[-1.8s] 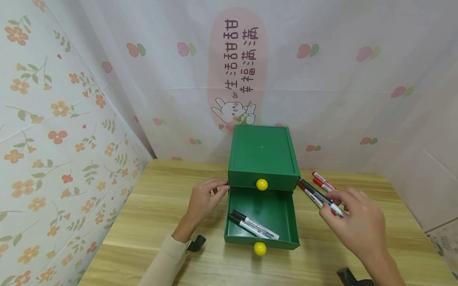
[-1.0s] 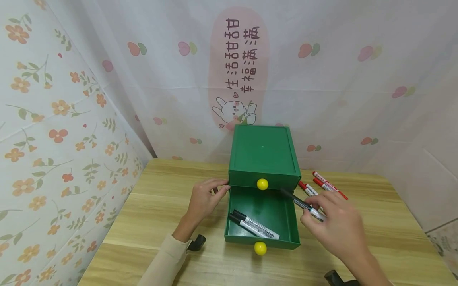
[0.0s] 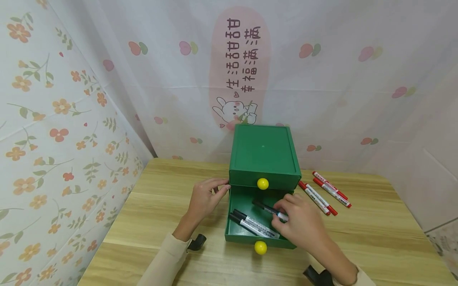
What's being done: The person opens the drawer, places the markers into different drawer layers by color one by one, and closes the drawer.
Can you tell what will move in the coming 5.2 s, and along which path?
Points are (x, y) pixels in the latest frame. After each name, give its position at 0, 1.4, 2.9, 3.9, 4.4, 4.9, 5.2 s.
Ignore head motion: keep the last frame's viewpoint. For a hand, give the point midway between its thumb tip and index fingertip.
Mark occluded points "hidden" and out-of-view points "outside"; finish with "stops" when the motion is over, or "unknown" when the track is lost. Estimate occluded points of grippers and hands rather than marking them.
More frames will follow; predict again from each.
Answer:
black-capped marker: (273, 211) (263, 219) (266, 224) (266, 224) (265, 222) (265, 218) (265, 217)
right hand: (278, 216) (267, 223) (270, 260) (265, 256) (266, 254) (266, 250) (265, 247)

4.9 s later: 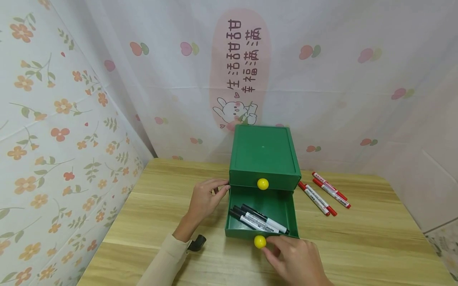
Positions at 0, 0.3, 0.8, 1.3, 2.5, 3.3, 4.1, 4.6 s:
black-capped marker: (266, 218) (265, 217) (266, 211) (267, 204) hidden hidden hidden hidden
green middle drawer with yellow knob: (262, 214) (262, 212) (261, 209) (261, 204) (261, 195) stops
right hand: (266, 250) (265, 247) (266, 239) (267, 227) (266, 206) (266, 210) (261, 214) (259, 214)

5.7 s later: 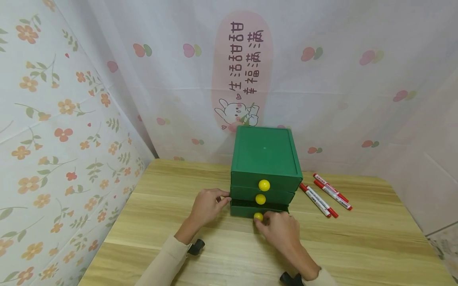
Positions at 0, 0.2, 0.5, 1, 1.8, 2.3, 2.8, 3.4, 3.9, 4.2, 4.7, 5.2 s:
green bottom drawer with yellow knob: (259, 209) (259, 211) (259, 212) (259, 213) (259, 224) (259, 225) (259, 225) (260, 229) (260, 233) stops
right hand: (262, 222) (262, 225) (263, 228) (263, 232) (263, 258) (284, 227) (291, 218) (293, 226) (294, 233) (294, 234) (311, 210) (321, 205)

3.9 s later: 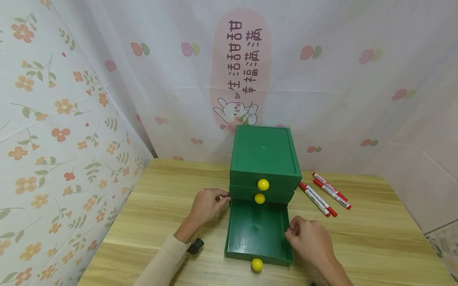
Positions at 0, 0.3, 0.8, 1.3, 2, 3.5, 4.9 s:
red-capped white marker: (313, 199) (313, 199) (313, 199) (313, 199) (314, 200) (316, 212) (268, 221)
right hand: (293, 233) (293, 234) (310, 210) (320, 204) (318, 204) (327, 218) (279, 224)

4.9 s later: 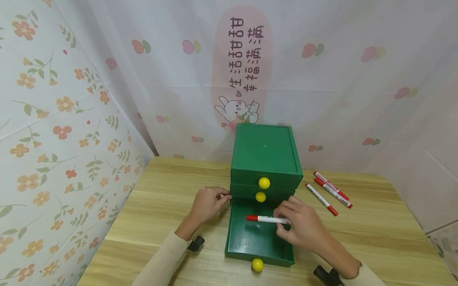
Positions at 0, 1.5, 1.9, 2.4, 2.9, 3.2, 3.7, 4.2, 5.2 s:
red-capped white marker: (269, 219) (253, 234) (251, 239) (250, 241) (249, 244) stops
right hand: (280, 222) (262, 243) (260, 249) (259, 247) (279, 220) (304, 205) (320, 197) (324, 200) (326, 202)

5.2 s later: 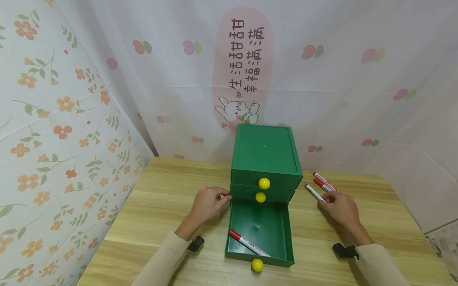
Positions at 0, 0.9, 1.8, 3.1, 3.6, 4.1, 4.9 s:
red-capped white marker: (321, 199) (319, 205) (300, 219) (262, 224) (257, 228) (253, 233) (254, 235)
right hand: (325, 202) (325, 209) (307, 223) (265, 226) (260, 229) (257, 233) (258, 238)

